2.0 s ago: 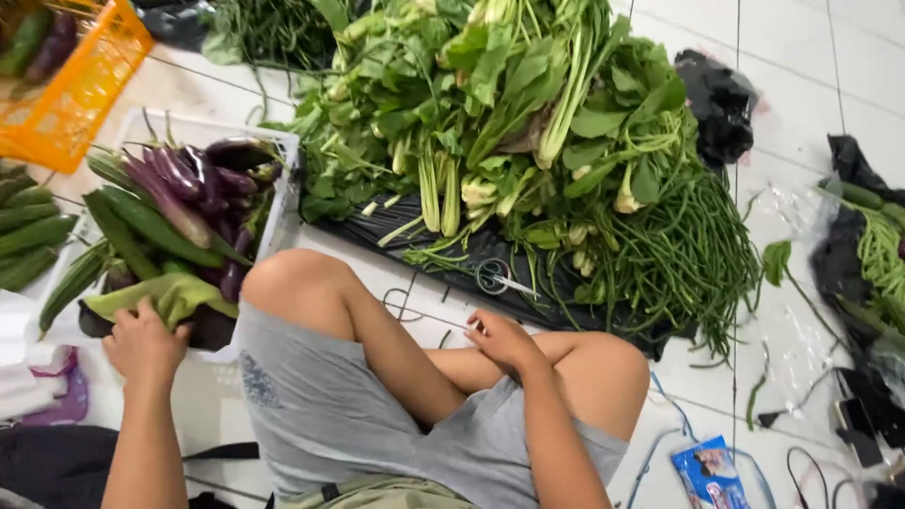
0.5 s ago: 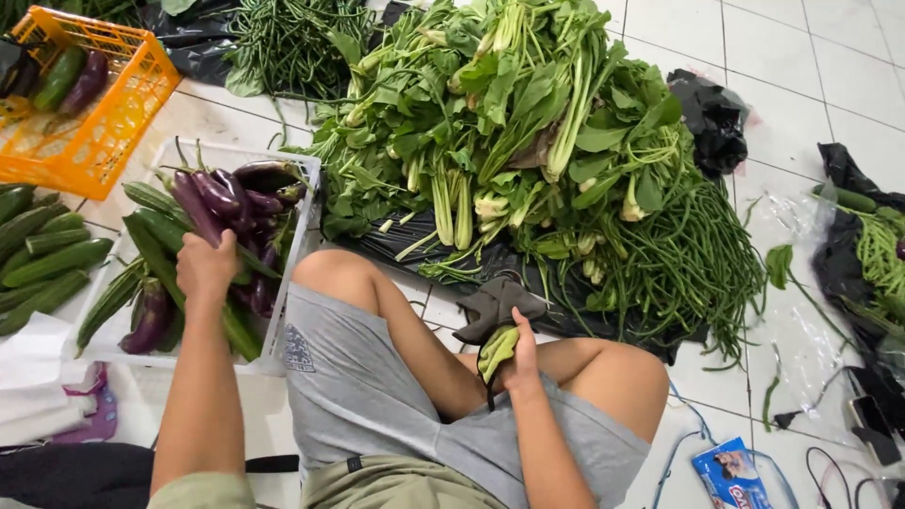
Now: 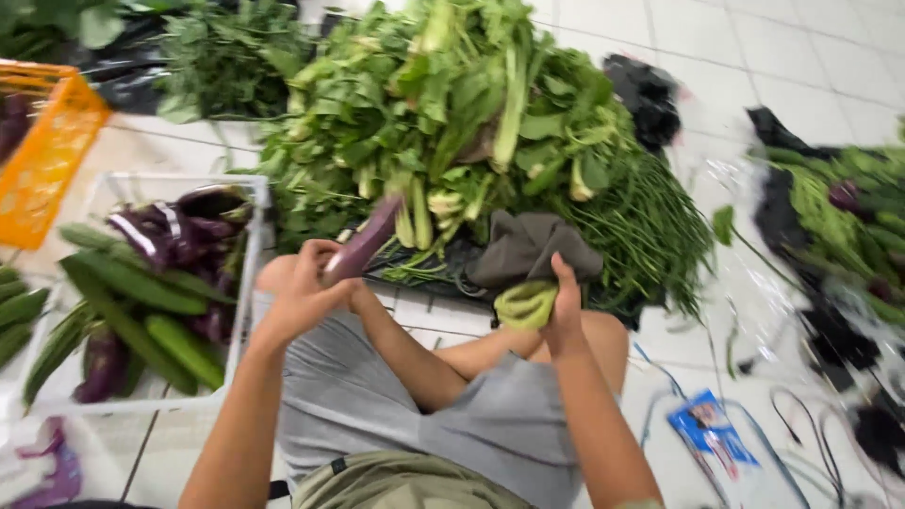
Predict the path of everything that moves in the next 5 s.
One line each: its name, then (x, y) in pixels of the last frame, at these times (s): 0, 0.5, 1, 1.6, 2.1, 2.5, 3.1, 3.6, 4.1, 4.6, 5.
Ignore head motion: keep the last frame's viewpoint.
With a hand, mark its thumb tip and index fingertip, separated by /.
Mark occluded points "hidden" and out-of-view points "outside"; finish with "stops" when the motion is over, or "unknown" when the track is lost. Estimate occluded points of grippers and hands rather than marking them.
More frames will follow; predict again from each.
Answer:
grey and green cloth: (529, 266) (485, 286) (481, 287) (464, 285) (460, 284) (447, 305) (461, 288) (479, 304) (473, 303) (477, 305) (469, 309)
long purple eggplant: (365, 240) (441, 290) (450, 306) (445, 325) (445, 329) (430, 343) (441, 323) (438, 300) (439, 299) (442, 294) (434, 290)
left hand: (358, 285)/(340, 250) (453, 257)/(452, 269) (465, 294)/(445, 286) (443, 290)/(439, 284) (442, 295)/(450, 291) (426, 288)/(434, 281) (435, 292)/(448, 298) (432, 282)/(438, 287) (472, 299)/(443, 287) (469, 304)/(456, 291) (460, 293)/(447, 286)
right hand: (553, 257)/(545, 251) (469, 263)/(491, 291) (472, 296)/(472, 293) (454, 302)/(451, 296) (454, 304)/(459, 295) (447, 349)/(440, 328) (462, 309)/(466, 298) (492, 312)/(489, 311) (468, 271)/(480, 301) (488, 276)/(496, 300) (500, 292)/(452, 309)

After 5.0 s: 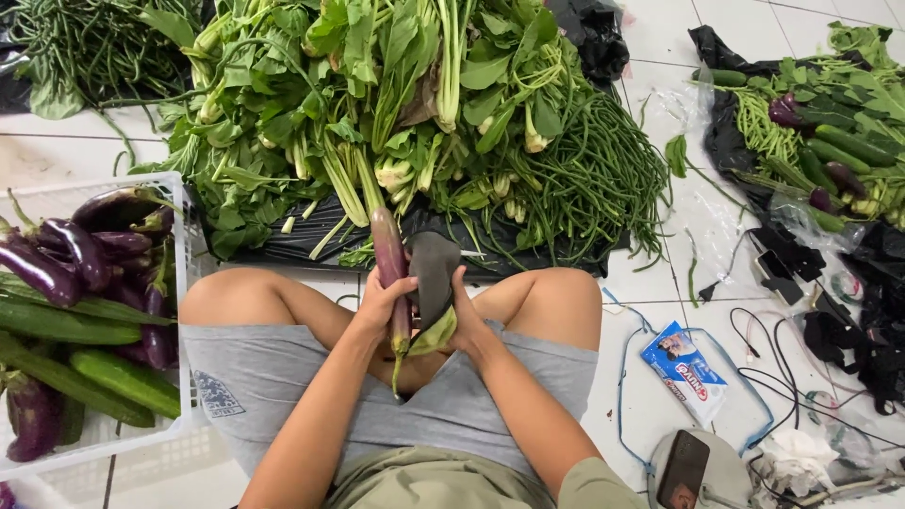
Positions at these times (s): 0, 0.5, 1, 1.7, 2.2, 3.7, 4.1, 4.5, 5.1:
grey and green cloth: (434, 287) (469, 250) (415, 279) (417, 286) (394, 311) (395, 302) (443, 249) (409, 294) (409, 307)
long purple eggplant: (392, 273) (405, 281) (404, 281) (409, 289) (389, 268) (400, 268) (419, 292) (398, 264) (400, 266)
left hand: (421, 275)/(406, 266) (399, 262)/(407, 284) (394, 262)/(412, 275) (402, 281)/(407, 270) (379, 263)/(387, 255) (396, 275)/(409, 267) (415, 275)/(418, 264) (386, 266)/(397, 251) (394, 265)/(396, 250)
right hand: (466, 265)/(415, 289) (446, 252)/(465, 245) (395, 322)/(432, 253) (431, 311)/(432, 246) (402, 325)/(398, 281) (415, 314)/(409, 263) (441, 266)/(450, 244) (412, 304)/(416, 283) (409, 320)/(412, 304)

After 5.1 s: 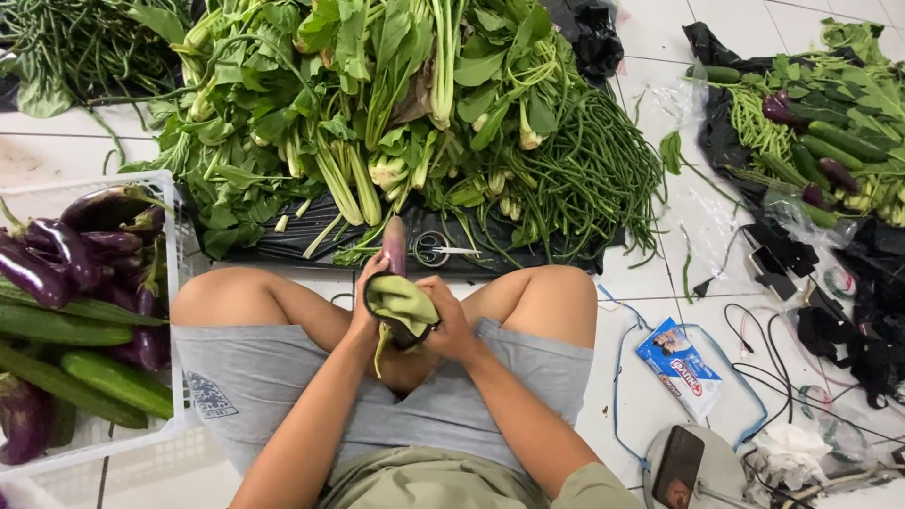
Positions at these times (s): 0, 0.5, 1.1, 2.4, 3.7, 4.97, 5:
grey and green cloth: (400, 305) (427, 254) (429, 239) (438, 266) stops
long purple eggplant: (393, 263) (405, 290) (404, 255) (397, 217) stops
pile of greens on black plastic sheet: (403, 112) (403, 112) (403, 112) (398, 54) (393, 46) (365, 102) (364, 102)
left hand: (387, 263)/(389, 247) (401, 269)/(406, 259) (398, 238)/(400, 235) (341, 183)/(287, 136) (344, 185)/(289, 138) (340, 161)/(282, 120) (340, 160)/(282, 120)
right hand: (402, 318)/(405, 302) (424, 278)/(440, 252) (428, 251)/(435, 235) (478, 175)/(523, 126) (481, 168)/(523, 130) (490, 142)/(517, 106) (492, 142)/(517, 105)

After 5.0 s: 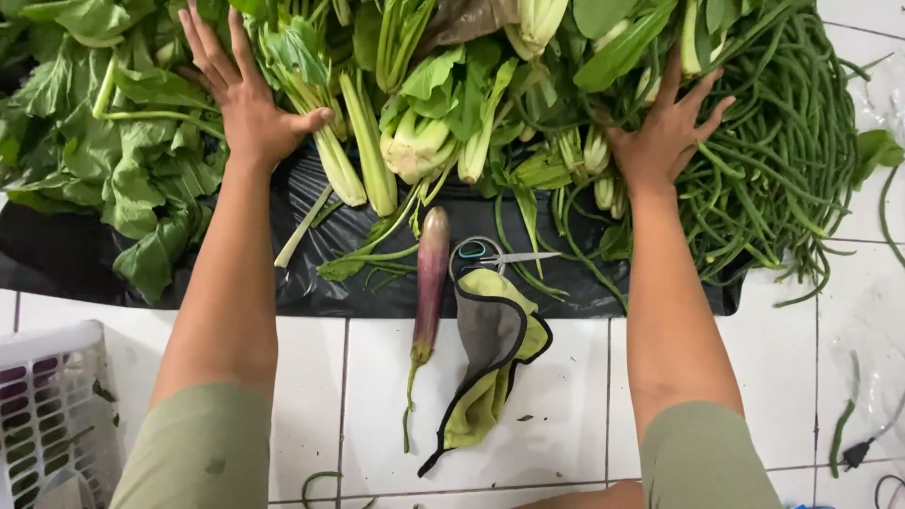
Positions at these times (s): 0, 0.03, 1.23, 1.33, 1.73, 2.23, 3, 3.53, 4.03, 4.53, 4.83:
grey and green cloth: (492, 353) (492, 353) (453, 420) (470, 508) outside outside stops
long purple eggplant: (430, 283) (430, 283) (329, 352) (329, 374) hidden hidden hidden hidden hidden hidden hidden
pile of greens on black plastic sheet: (431, 92) (431, 91) (482, 76) stops
left hand: (341, 108)/(234, 18) (341, 107)/(233, 17) (356, 309)/(348, 319) (357, 304)/(354, 308) (423, 468)/(462, 394) (371, 448)/(395, 421) (396, 457)/(424, 436) (375, 466)/(404, 440) (349, 457)/(379, 426) (350, 455)/(379, 430) (357, 449)/(385, 427)
right hand: (597, 107)/(675, 51) (600, 107)/(675, 49) (431, 344)/(475, 299) (487, 340)/(515, 305) (496, 340)/(533, 298) (424, 361)/(450, 351) (474, 350)/(470, 337) (431, 389)/(438, 393) (392, 434)/(387, 391) (462, 336)/(456, 328) (584, 280)/(613, 273)

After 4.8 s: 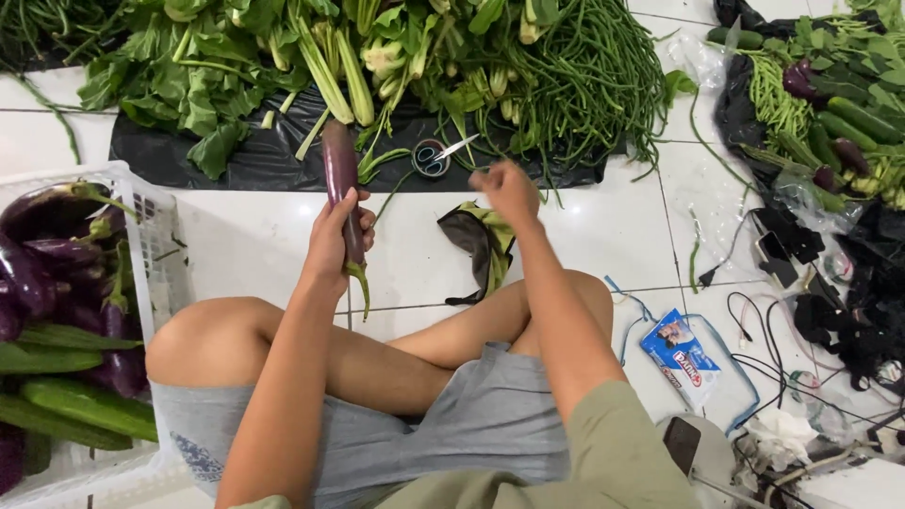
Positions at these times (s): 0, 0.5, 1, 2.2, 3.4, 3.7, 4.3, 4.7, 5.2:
grey and green cloth: (478, 246) (482, 219) (389, 292) (389, 292) (389, 292) (389, 292) (389, 292) (389, 292) (370, 322)
long purple eggplant: (344, 194) (345, 202) (339, 200) (337, 195) (353, 203) (348, 204) (345, 201) (348, 200) (360, 203)
small scissors: (441, 156) (441, 156) (441, 156) (436, 155) (230, 208) (164, 211) stops
roll of tape: (430, 158) (430, 158) (430, 158) (423, 158) (224, 220) (156, 222) stops
left hand: (352, 190)/(364, 197) (354, 198)/(363, 206) (337, 191)/(357, 204) (350, 189)/(357, 203) (369, 210)/(374, 214) (365, 208)/(369, 211) (371, 196)/(369, 210) (371, 193)/(371, 211) (338, 200)/(366, 204)
right hand: (471, 178)/(490, 178) (480, 206)/(491, 192) (465, 254)/(477, 246) (425, 188)/(427, 169) (290, 243)/(248, 222) (344, 226)/(332, 214) (409, 231)/(409, 222) (436, 178)/(431, 186) (379, 332)/(381, 279)

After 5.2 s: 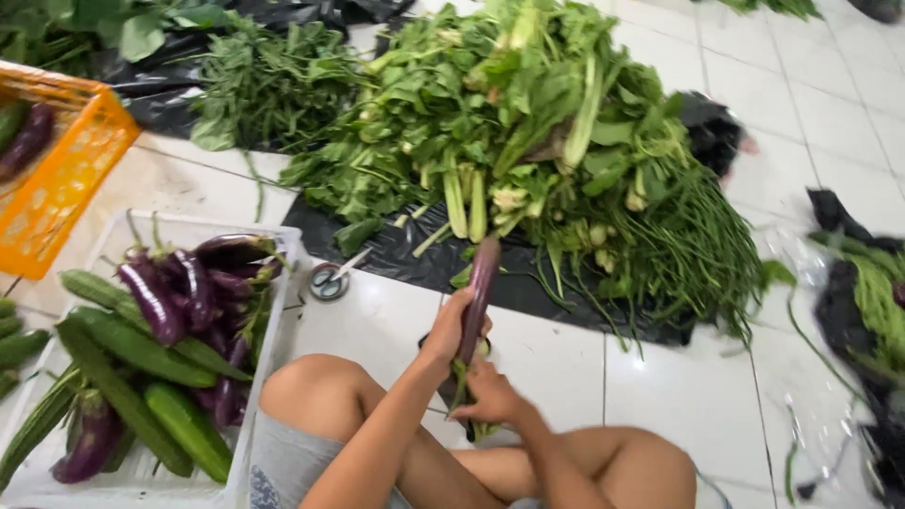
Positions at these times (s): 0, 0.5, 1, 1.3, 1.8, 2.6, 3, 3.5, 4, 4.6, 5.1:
grey and green cloth: (464, 399) (498, 371) (573, 360) (553, 357) (549, 355) (518, 366) (587, 329) (505, 355) (553, 346) (565, 354) (512, 425)
long purple eggplant: (478, 297) (469, 307) (491, 324) (480, 335) (487, 340) (470, 326) (481, 342) (448, 318) (480, 344) (487, 360) (449, 323)
left hand: (463, 291)/(482, 299) (457, 298)/(467, 298) (486, 314)/(492, 310) (497, 328)/(492, 326) (518, 350)/(499, 339) (486, 330)/(485, 315) (481, 325)/(488, 324) (436, 311)/(447, 312) (479, 326)/(482, 313) (492, 345)/(494, 332) (436, 316)/(447, 313)
right hand: (454, 417)/(466, 368) (479, 358)/(489, 344) (595, 342)/(570, 322) (540, 356)/(544, 336) (551, 345)/(543, 328) (516, 346)/(493, 345) (552, 329)/(557, 319) (460, 391)/(452, 382) (494, 351)/(485, 351) (523, 332)/(522, 320) (459, 412)/(471, 361)

